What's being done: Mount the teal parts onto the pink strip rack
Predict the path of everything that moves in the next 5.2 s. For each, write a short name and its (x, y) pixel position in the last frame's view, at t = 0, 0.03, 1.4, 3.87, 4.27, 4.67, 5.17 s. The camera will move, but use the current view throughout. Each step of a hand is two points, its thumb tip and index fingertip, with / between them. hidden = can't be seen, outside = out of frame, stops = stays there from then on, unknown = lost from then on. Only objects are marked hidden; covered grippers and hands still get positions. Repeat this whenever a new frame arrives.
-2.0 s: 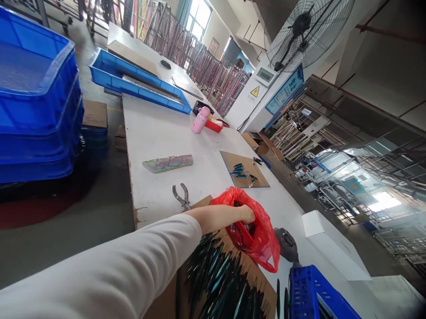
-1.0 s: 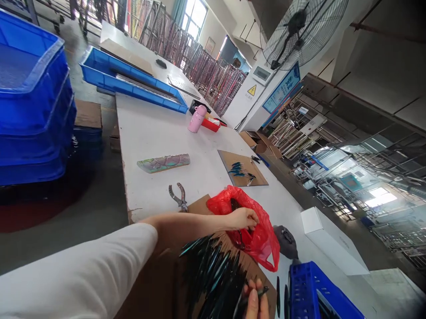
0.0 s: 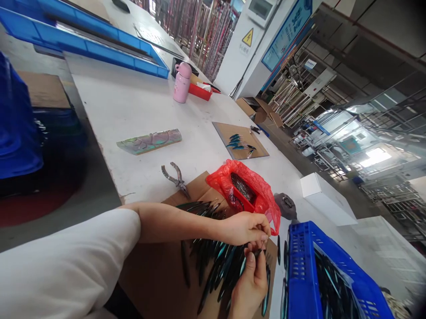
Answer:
dark teal pen barrel: (256, 253) (255, 252) (254, 253) (291, 269) hidden hidden hidden
left hand: (273, 241)/(268, 237) (272, 240)/(268, 237) (265, 241)/(266, 240) (263, 194)/(258, 195) (246, 219)/(246, 220) (251, 271)/(251, 272) (270, 267)/(272, 265)
right hand: (251, 254)/(258, 246) (251, 254)/(258, 246) (249, 256)/(256, 247) (285, 265)/(285, 262) (273, 268)/(272, 262) (272, 273)/(272, 267) (277, 276)/(276, 267)

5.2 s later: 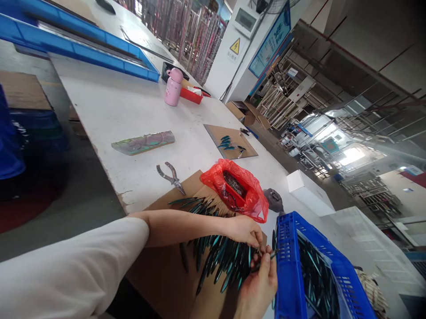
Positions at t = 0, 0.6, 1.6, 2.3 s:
dark teal pen barrel: (265, 259) (255, 249) stops
left hand: (258, 248)/(260, 246) (268, 241)/(265, 238) (267, 245)/(265, 242) (266, 249)/(263, 244)
right hand: (264, 255)/(264, 249) (253, 252)/(255, 245) stops

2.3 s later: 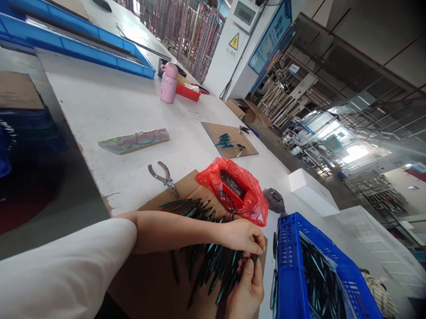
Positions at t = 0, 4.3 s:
left hand: (265, 257)/(263, 251) (271, 243)/(274, 246)
right hand: (250, 261)/(253, 253) (269, 281)/(268, 270)

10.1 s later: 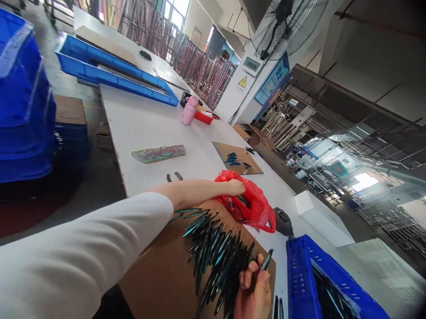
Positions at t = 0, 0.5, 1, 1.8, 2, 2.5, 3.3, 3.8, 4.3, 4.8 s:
dark teal pen barrel: (264, 265) (267, 278) (269, 282) (248, 263) (248, 263) (248, 264) (247, 264) (247, 264) (244, 265) (243, 264)
right hand: (265, 270)/(260, 258) (272, 278)/(272, 268) (274, 281)/(275, 272) (248, 270)/(251, 260) (247, 270)/(252, 260) (248, 271)/(253, 261) (247, 270)/(251, 261) (246, 271)/(250, 261) (245, 269)/(243, 261) (244, 269)/(243, 260)

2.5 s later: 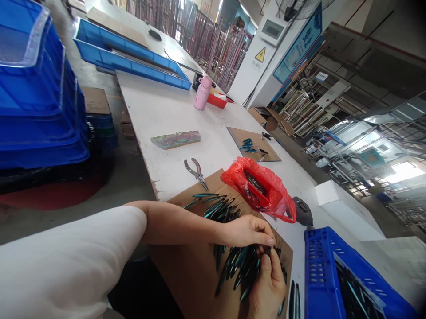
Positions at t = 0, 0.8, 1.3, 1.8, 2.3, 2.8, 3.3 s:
dark teal pen barrel: (266, 251) (266, 251) (265, 251) (263, 252) (261, 250) (258, 249) (253, 248)
left hand: (278, 244)/(272, 245) (276, 245)/(270, 245) (275, 242)/(268, 243) (272, 240)/(267, 244) (268, 238)/(264, 240) (266, 240)/(261, 241) (257, 213)/(260, 211)
right hand: (265, 256)/(270, 247) (265, 256)/(268, 247) (264, 256)/(267, 247) (264, 255)/(261, 247) (262, 254)/(260, 245) (260, 253)/(258, 246) (250, 248)/(258, 237)

